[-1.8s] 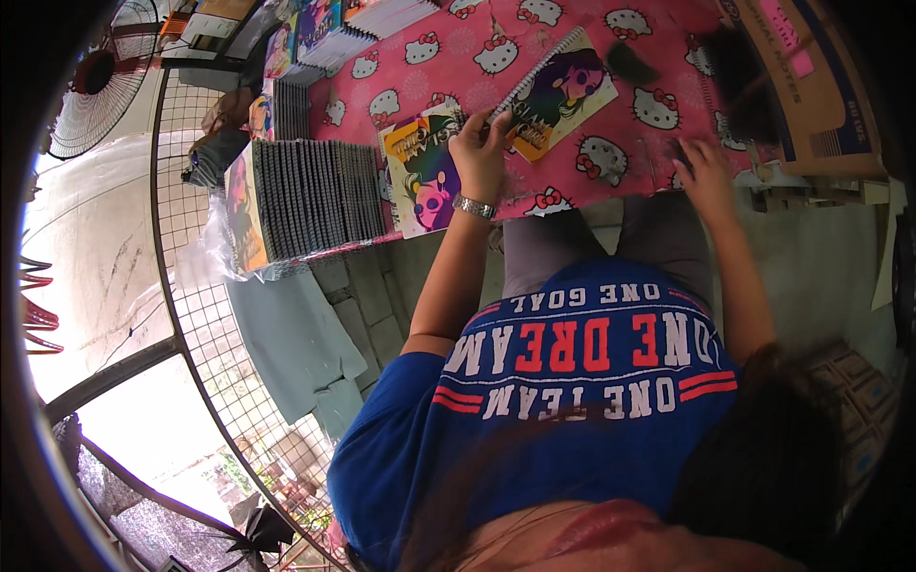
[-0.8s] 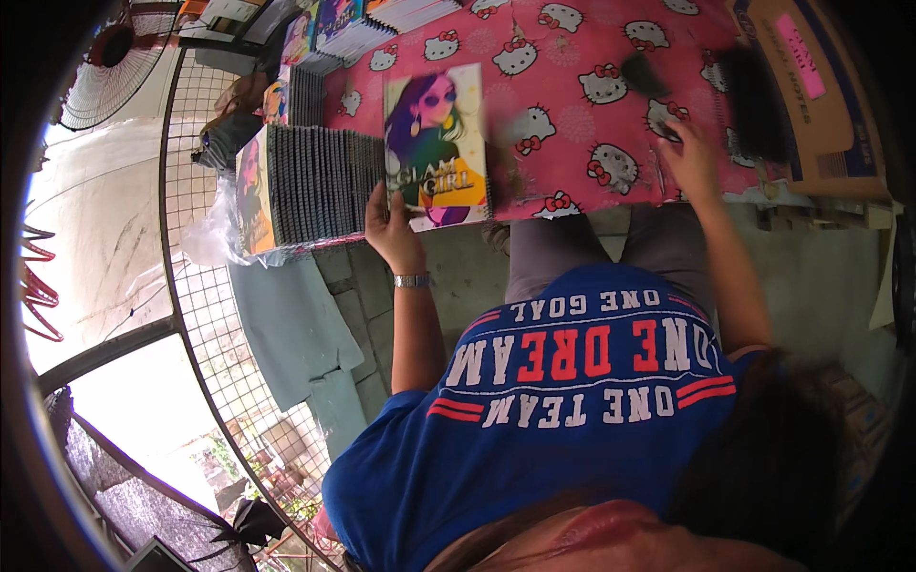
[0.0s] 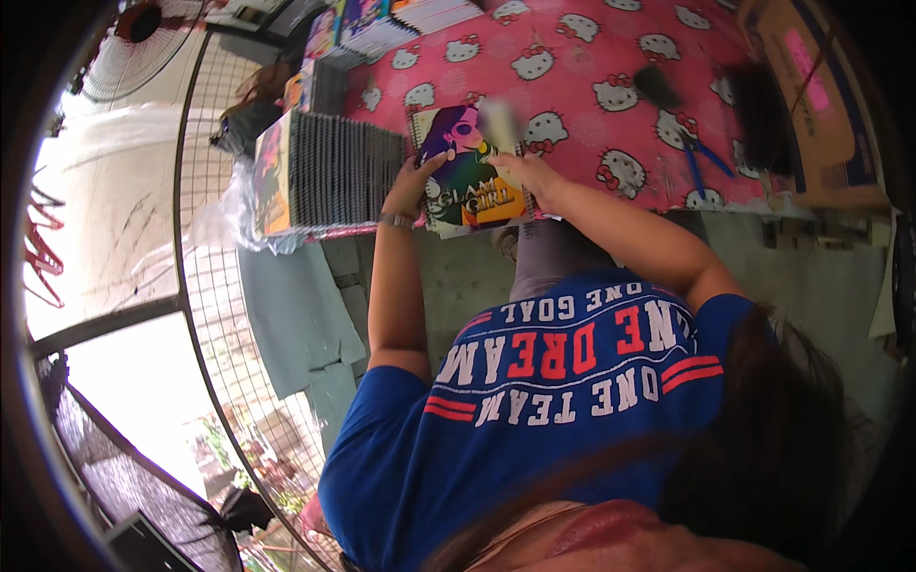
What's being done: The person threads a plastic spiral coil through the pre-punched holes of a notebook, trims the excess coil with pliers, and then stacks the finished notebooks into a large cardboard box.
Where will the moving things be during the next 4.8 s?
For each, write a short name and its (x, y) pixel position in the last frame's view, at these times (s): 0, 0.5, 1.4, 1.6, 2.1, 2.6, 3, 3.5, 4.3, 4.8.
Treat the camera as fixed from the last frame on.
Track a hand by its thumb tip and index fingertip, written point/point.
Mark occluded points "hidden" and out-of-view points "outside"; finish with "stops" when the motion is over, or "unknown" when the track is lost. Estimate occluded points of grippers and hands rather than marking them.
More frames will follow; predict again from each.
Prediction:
green and yellow Glam Girl spiral notebook: (469, 164) (613, 179) (601, 160) (472, 135) (237, 183) (303, 52) (214, 148) (233, 185) (257, 178) (238, 150)
small stack of green and yellow spiral notebooks: (475, 174) (633, 160) (601, 166) (477, 141) (261, 184) (315, 62) (244, 151) (254, 181) (272, 170) (260, 155)
left hand: (444, 156)/(440, 154) (575, 169)/(597, 136) (573, 142)/(574, 109) (419, 88)/(428, 96) (232, 167)/(253, 158) (300, 69)/(318, 50) (188, 212)/(245, 168) (259, 228)/(281, 216) (237, 181)/(271, 173) (234, 201)/(241, 184)
right hand: (492, 158)/(490, 160) (632, 226)/(690, 180) (625, 177)/(642, 140) (519, 99)/(519, 89) (255, 111)/(279, 115) (377, 8)/(385, 0) (278, 53)/(281, 68) (253, 123)/(253, 122) (274, 170)/(328, 130) (295, 124)/(288, 45)

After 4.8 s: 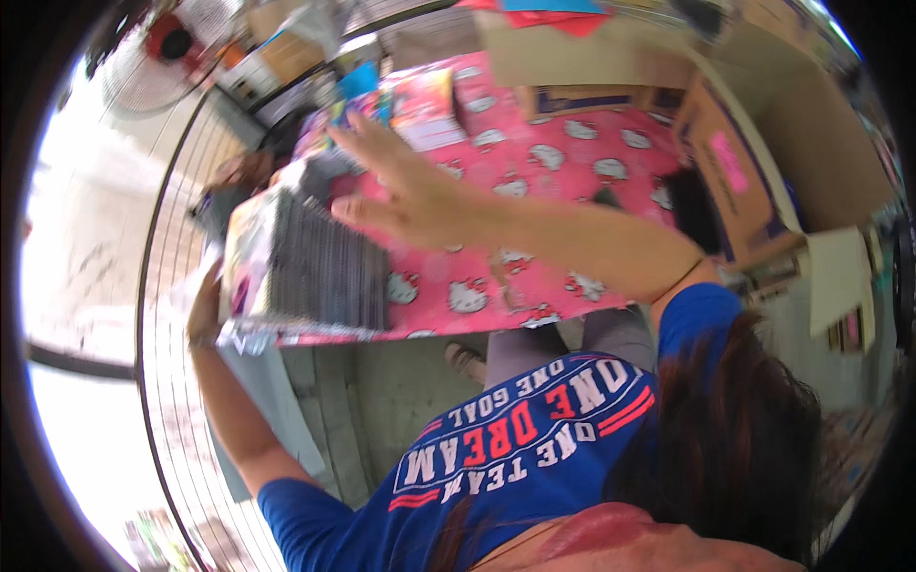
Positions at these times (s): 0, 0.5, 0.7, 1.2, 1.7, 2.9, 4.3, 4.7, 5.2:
stack of purple Glam Girl notebooks: hidden (807, 189) (807, 189) (785, 203) (799, 195) (788, 199) (789, 197) (787, 196) (793, 190)
left hand: (190, 301)/(198, 284) (314, 129)/(329, 52) (540, 219)/(564, 157) (546, 358)/(508, 293) (559, 346)/(519, 285) (559, 344)/(520, 284) (558, 345)/(518, 286) (556, 346)/(515, 286) (517, 313)/(509, 284)

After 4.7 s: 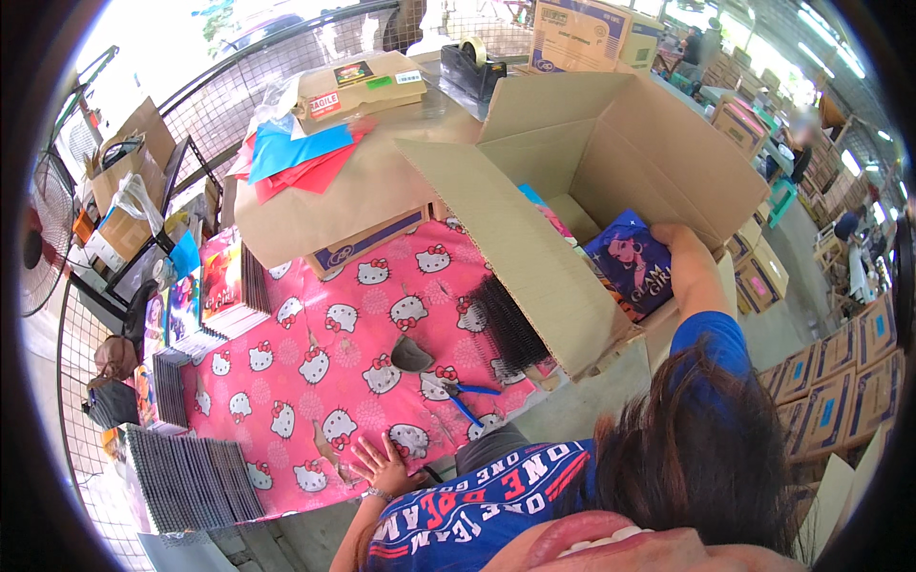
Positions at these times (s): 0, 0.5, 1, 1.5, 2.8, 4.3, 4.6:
stack of purple Glam Girl notebooks: (633, 263) (632, 261) (633, 260) (636, 262) (641, 247) (397, 390) (374, 444)
left hand: (432, 477)/(379, 434) (393, 451)/(377, 429) unknown
right hand: (657, 230)/(656, 228) (654, 231)/(656, 230) (653, 232)/(657, 232) (644, 236)/(655, 238) (632, 237)/(644, 219) (438, 488)/(547, 364) (433, 477)/(538, 396)

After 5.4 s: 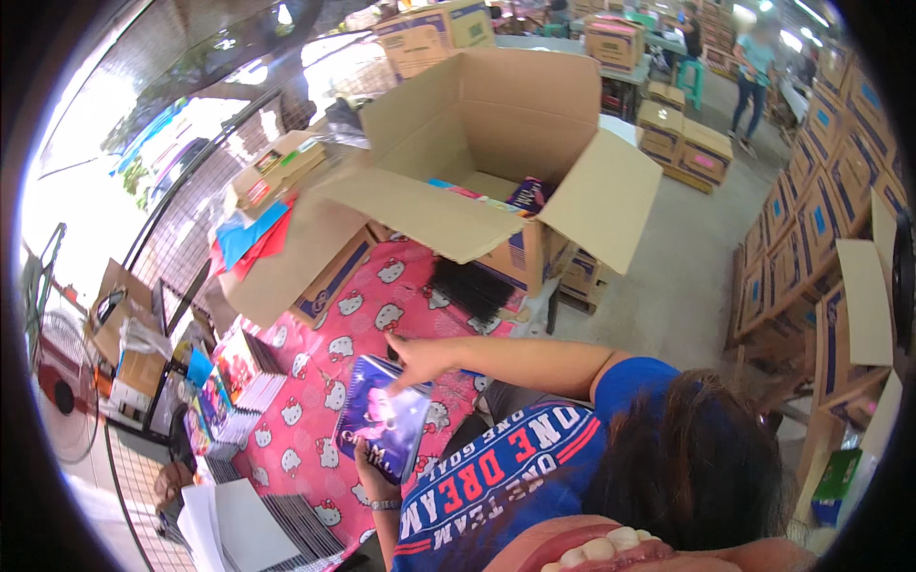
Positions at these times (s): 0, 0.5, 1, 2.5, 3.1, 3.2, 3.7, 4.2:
stack of purple Glam Girl notebooks: (382, 416) (390, 436) (399, 436) (407, 468) (410, 463) (409, 462) (409, 458) (405, 454)
stack of purple Glam Girl notebooks: (531, 196) (531, 196) (531, 196) (563, 217) (570, 214) (570, 214) (564, 210) (539, 182)
left hand: (356, 442)/(367, 437) (394, 464)/(382, 458) (386, 457)/(388, 455) (385, 483)/(379, 481) (390, 482)/(388, 481) (391, 480)/(391, 479) (390, 477)/(386, 473) (383, 474)/(380, 474)
right hand: (386, 394)/(382, 335) (424, 426)/(397, 389) (421, 425)/(402, 395) (535, 204)/(548, 197) (544, 216)/(558, 208) (543, 215)/(556, 207) (540, 207)/(555, 201) (511, 175)/(520, 165)

